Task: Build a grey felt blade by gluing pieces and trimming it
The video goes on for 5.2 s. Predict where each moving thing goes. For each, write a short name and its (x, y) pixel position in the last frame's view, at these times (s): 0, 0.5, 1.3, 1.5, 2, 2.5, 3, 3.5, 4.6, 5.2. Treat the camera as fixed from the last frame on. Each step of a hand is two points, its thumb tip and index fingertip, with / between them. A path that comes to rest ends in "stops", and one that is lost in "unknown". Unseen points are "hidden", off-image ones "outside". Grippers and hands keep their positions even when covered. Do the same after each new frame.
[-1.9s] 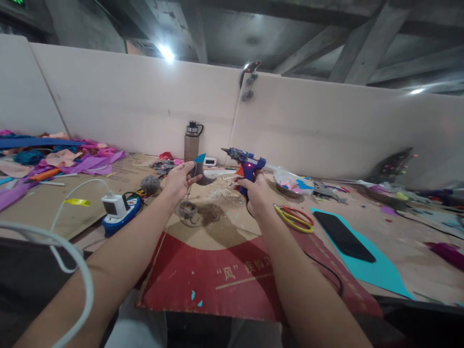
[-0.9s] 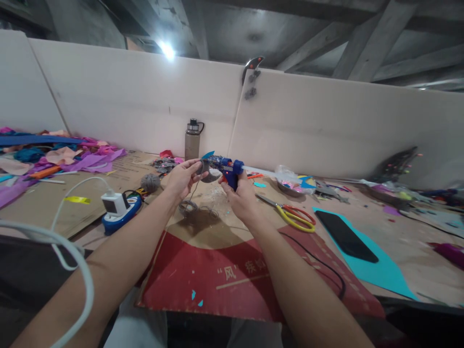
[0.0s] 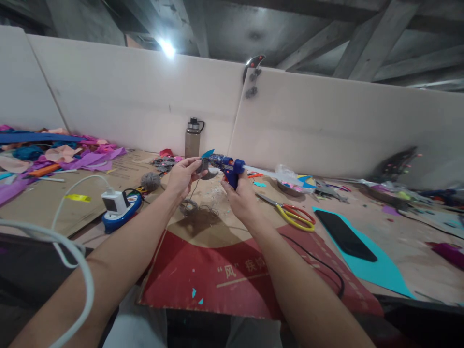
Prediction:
blue hot glue gun: (229, 167) (232, 166) (231, 167) (229, 168) (228, 167) (233, 167) (239, 173) hidden hidden (227, 190)
grey crescent blade with blue tip: (204, 166) (204, 166) (204, 166) (204, 166) (204, 166) (204, 165) (205, 165) (203, 164) (214, 172) (217, 172)
loose grey yarn strand: (188, 206) (188, 206) (188, 206) (188, 206) (188, 206) (188, 206) (188, 206) (188, 206) (204, 209) (204, 209)
left hand: (202, 160)/(200, 160) (200, 160)/(199, 159) (201, 159)/(199, 159) (201, 159)/(200, 159) (202, 160)/(201, 160) (200, 159)/(199, 158) (201, 159)/(199, 159) (201, 159)/(195, 157) (213, 165)/(212, 165) (216, 167)/(214, 168)
right hand: (225, 181)/(226, 174) (227, 180)/(230, 173) (225, 181)/(229, 174) (224, 182)/(226, 175) (223, 182)/(225, 172) (227, 180)/(231, 172) (232, 182)/(235, 178) unknown

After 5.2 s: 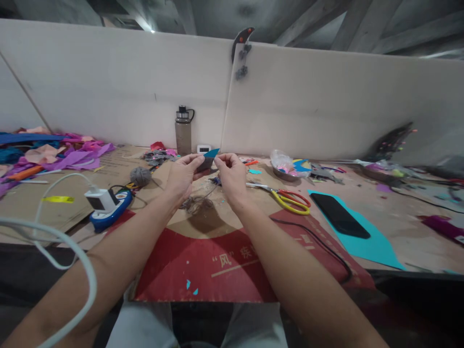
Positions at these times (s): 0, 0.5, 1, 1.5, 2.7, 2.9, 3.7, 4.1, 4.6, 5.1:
grey crescent blade with blue tip: (207, 162) (208, 163) (210, 165) (213, 170) (195, 159) (193, 156) (202, 163) (205, 164) (207, 163) (210, 170)
left hand: (205, 157)/(204, 158) (206, 157)/(201, 158) (207, 159)/(202, 158) (215, 170)/(209, 160) (195, 156)/(194, 155) (188, 152)/(180, 153) (199, 165)/(198, 153) (201, 168)/(203, 156) (208, 166)/(206, 164) (213, 167)/(211, 164)
right hand: (217, 157)/(218, 159) (216, 160)/(216, 162) (217, 161)/(220, 163) (214, 161)/(215, 163) (203, 178)/(203, 181) (199, 182)/(196, 188) (196, 174)/(206, 167) (201, 168)/(209, 166) (212, 167)/(215, 169) (217, 165)/(218, 168)

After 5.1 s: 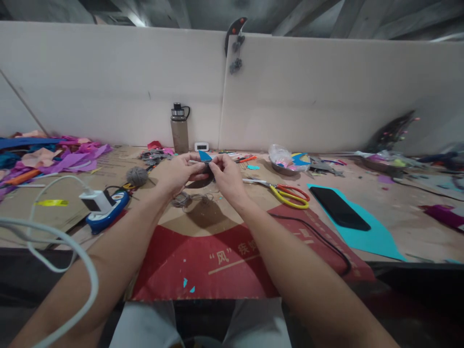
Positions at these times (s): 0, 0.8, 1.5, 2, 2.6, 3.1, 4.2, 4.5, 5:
blue hot glue gun: (234, 180) (234, 180) (227, 184) (229, 173) (232, 159) (225, 149) (212, 156) (213, 156) (216, 154)
grey crescent blade with blue tip: (205, 168) (174, 150) (173, 144) (177, 151) (176, 150) (178, 151) (186, 153) stops
left hand: (208, 164)/(206, 162) (170, 146)/(168, 147) (167, 142)/(166, 143) (165, 145)/(166, 146) (164, 145)/(164, 146) (173, 148)/(172, 150) (184, 151)/(184, 151) stops
right hand: (212, 163)/(213, 165) (210, 160)/(208, 167) (230, 178)/(235, 183) unknown

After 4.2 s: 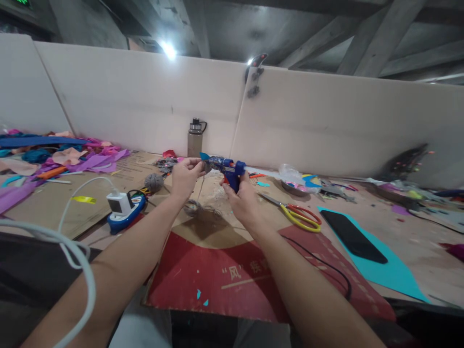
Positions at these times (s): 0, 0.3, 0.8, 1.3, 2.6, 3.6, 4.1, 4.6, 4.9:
blue hot glue gun: (231, 169) (232, 169) (235, 168) (232, 169) (236, 168) (240, 168) (238, 187) stops
grey crescent blade with blue tip: (206, 164) (206, 164) (206, 163) (206, 163) (207, 163) (207, 161) (208, 163) (217, 167) (218, 170)
left hand: (205, 162)/(203, 162) (204, 162)/(202, 162) (204, 161)/(202, 160) (204, 161)/(202, 161) (203, 161)/(203, 160) (203, 160)/(202, 160) (205, 162)/(204, 162) (213, 169)/(213, 166) (216, 167)/(215, 167)
right hand: (225, 184)/(227, 173) (226, 183)/(230, 170) (229, 181)/(232, 168) (226, 183)/(229, 172) (229, 181)/(233, 170) (232, 180)/(237, 169) (238, 192)/(240, 193) (217, 176)/(225, 172) (226, 174)/(228, 173)

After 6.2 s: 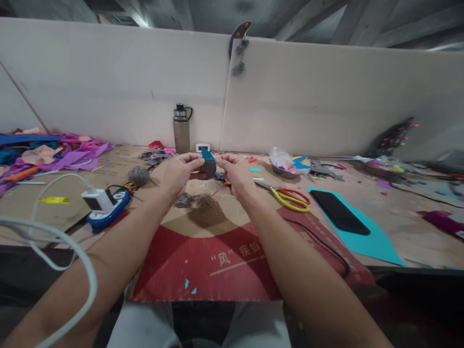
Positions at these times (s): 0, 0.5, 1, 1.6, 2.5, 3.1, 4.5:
grey crescent blade with blue tip: (209, 165) (209, 168) (207, 168) (203, 171) (206, 168) (208, 166) (199, 159)
left hand: (206, 160)/(205, 160) (204, 165)/(207, 160) (203, 164)/(204, 162) (201, 166)/(205, 165) (208, 161)/(210, 163) (210, 161)/(204, 161) (200, 153)/(197, 150)
right hand: (216, 159)/(216, 162) (214, 162)/(216, 167) (215, 163)/(216, 166) (209, 169)/(212, 172) (213, 162)/(217, 169) (213, 162)/(216, 165) (204, 173)/(205, 177)

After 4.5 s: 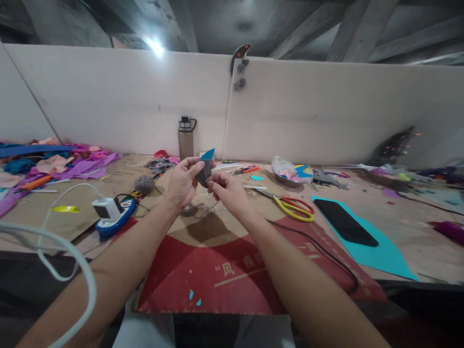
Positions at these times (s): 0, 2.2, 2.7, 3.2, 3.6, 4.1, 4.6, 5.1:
blue hot glue gun: hidden hidden (220, 165) (220, 165) (221, 165) (221, 165) (228, 170) (216, 188)
grey crescent blade with blue tip: (204, 169) (190, 177) (191, 177) (190, 177) (190, 177) (187, 174) (188, 172) (193, 165)
left hand: (206, 163)/(203, 160) (194, 161)/(191, 161) (196, 162)/(193, 162) (194, 161)/(192, 160) (194, 161)/(193, 160) (191, 158)/(187, 158) (190, 158)/(186, 157) (200, 164)/(197, 160)

